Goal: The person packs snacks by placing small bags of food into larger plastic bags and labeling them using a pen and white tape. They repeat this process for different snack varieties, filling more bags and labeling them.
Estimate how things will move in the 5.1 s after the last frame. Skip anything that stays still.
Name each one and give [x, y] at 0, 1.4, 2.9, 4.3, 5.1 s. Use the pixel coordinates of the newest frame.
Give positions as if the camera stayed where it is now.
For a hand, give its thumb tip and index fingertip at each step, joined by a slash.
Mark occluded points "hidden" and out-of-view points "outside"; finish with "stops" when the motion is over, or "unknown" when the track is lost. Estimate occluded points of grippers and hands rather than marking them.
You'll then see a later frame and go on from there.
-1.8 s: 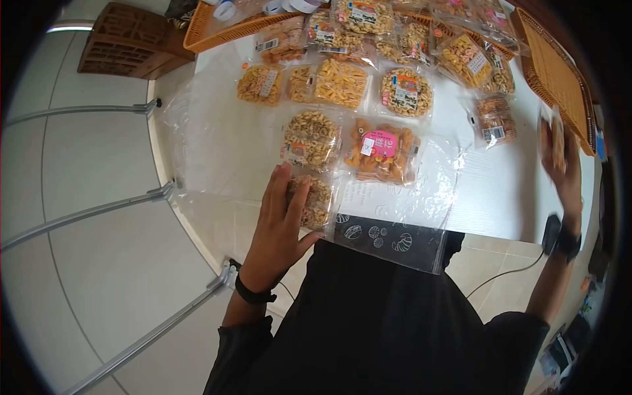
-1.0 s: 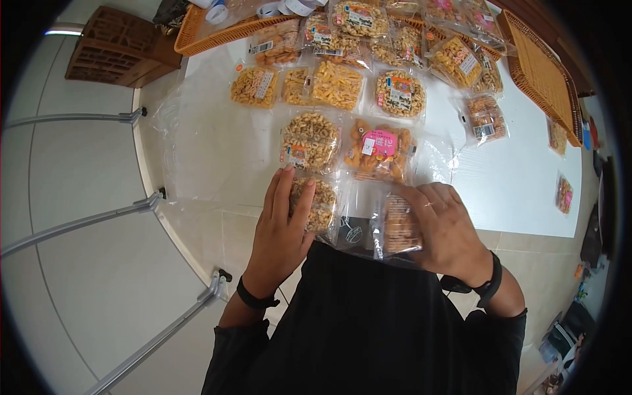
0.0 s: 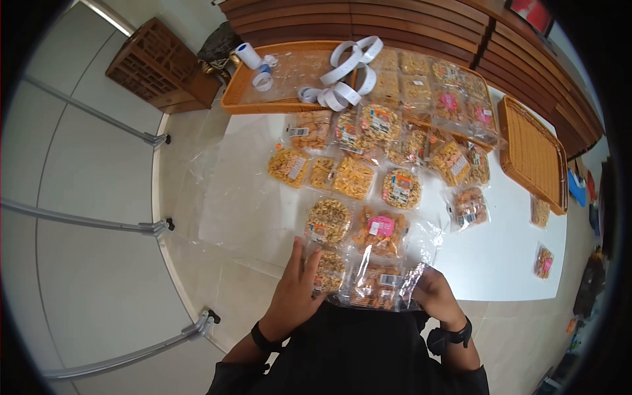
long curled strip of white labels: [346, 76] [353, 69] [373, 100] [382, 98] [382, 103]
left hand: [323, 292]/[316, 249] [339, 102]/[347, 80] [404, 168]/[404, 163] [412, 165]/[407, 159] [403, 156]/[404, 160]
right hand: [406, 290]/[405, 280] [441, 260]/[440, 262] [484, 205]/[493, 206] [438, 169]/[445, 147] [452, 162]/[447, 151]

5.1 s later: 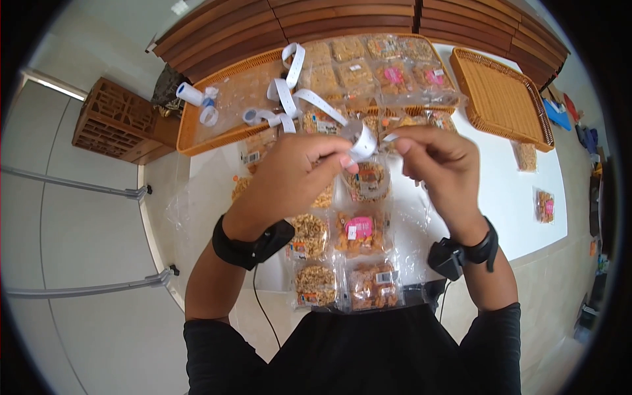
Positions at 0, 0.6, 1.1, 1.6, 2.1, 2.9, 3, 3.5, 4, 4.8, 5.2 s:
long curled strip of white labels: [314, 107] [326, 111] [329, 109] [330, 109] [319, 108] [297, 82] [293, 87] [286, 87] [279, 87] stops
small white label sticker: [390, 137] [386, 249] [366, 229] stops
left hand: [344, 158]/[349, 161] [335, 151]/[339, 153] [341, 156]/[344, 156] [353, 161]/[356, 161] [341, 150]/[342, 150] [298, 87]/[298, 74] [290, 77]/[284, 53] [309, 46]/[299, 29] unknown
right hand: [397, 148]/[389, 138] [391, 245]/[387, 236] [370, 229]/[373, 222] [378, 221]/[378, 204] [410, 209]/[410, 201] [430, 239]/[436, 227] stops

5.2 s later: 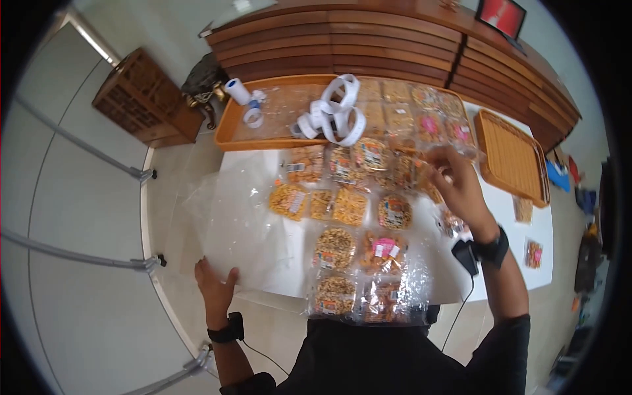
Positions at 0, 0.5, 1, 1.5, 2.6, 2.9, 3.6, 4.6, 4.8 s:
long curled strip of white labels: [334, 112] [328, 110] [283, 119] [287, 115] [302, 154] stops
black marker pen: hidden hidden hidden hidden [473, 270] [441, 301] [449, 307] [425, 249] [415, 249]
right hand: [430, 170]/[432, 160] [345, 107]/[352, 110] [297, 91]/[303, 98] [323, 113]/[326, 109] [527, 293]/[480, 269] [502, 311]/[436, 300] [483, 357]/[453, 313] [419, 253]/[413, 242] [403, 254]/[400, 242]

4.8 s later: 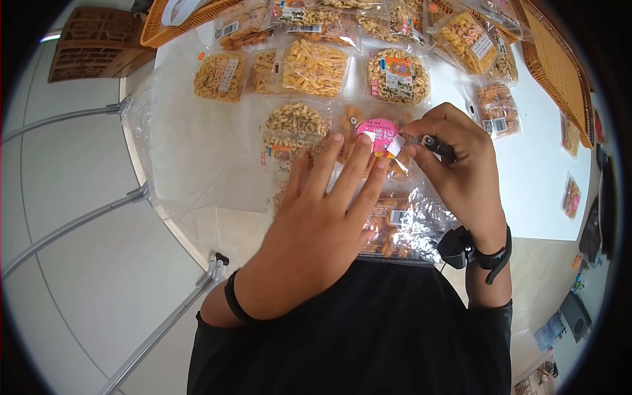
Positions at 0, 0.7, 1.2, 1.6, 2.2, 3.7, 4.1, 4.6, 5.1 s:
black marker pen: [437, 147] [424, 160] [422, 174] [442, 167] [430, 179] [425, 190] [426, 188] [425, 187] [472, 166]
left hand: [366, 235]/[384, 164] [377, 245]/[384, 189] [377, 241]/[384, 189] [380, 237]/[402, 185] [389, 242]/[404, 189] [388, 243]/[395, 205] [389, 241]/[398, 200] [390, 243]/[402, 195] [386, 241]/[407, 189]
right hand: [414, 151]/[409, 129] [411, 149]/[408, 135] [402, 151]/[403, 134] [423, 149]/[415, 126] [412, 157]/[406, 142] [407, 163]/[408, 140] [406, 160]/[409, 140] [411, 163]/[411, 142] [441, 162]/[436, 146]

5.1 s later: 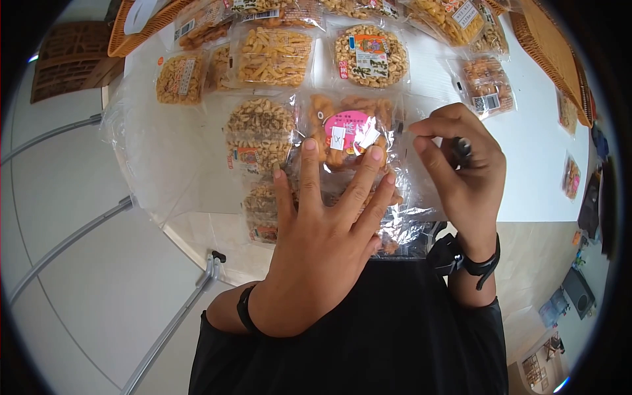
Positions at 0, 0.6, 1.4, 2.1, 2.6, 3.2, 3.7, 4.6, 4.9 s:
black marker pen: [461, 151] [418, 175] [424, 175] [429, 183] [436, 150] [402, 136] [396, 146] [428, 152] [391, 152]
left hand: [368, 238]/[387, 180] [366, 237]/[385, 191] [365, 240]/[381, 197] [366, 237]/[385, 192] stops
right hand: [425, 148]/[417, 130] [394, 142]/[380, 125] [395, 149]/[387, 126] [405, 191]/[390, 141] [403, 169]/[394, 140] [390, 142]/[395, 133] [392, 152]/[395, 137] [399, 150]/[405, 136] [387, 157]/[396, 143]

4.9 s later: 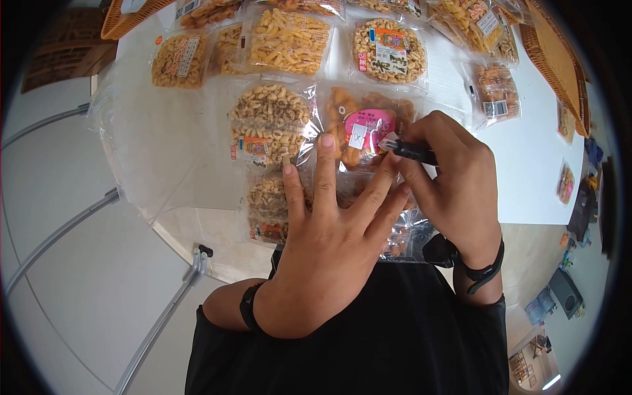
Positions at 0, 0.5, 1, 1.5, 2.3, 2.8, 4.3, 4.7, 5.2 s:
small white label sticker: [388, 141] [387, 143] [386, 145] [405, 145] [449, 163] [446, 170] [465, 168] [467, 183] hidden
black marker pen: [410, 151] [393, 138] [392, 158] [433, 159] [473, 184] [469, 190] [489, 175] [493, 189] [466, 217]
left hand: [376, 237]/[398, 193] [379, 235]/[398, 192] [377, 238]/[395, 193] [378, 237]/[401, 188] [378, 240]/[406, 188] [376, 239]/[403, 189] [342, 259]/[347, 215] [268, 257]/[256, 233] [178, 209]/[143, 191]
right hand: [405, 156]/[416, 142] [399, 150]/[407, 132] [400, 162]/[401, 143] [414, 163]/[424, 146] [447, 177]/[457, 174] [444, 183]/[453, 182] [462, 175]/[466, 175] [466, 186]/[464, 192] [429, 218]/[436, 227]

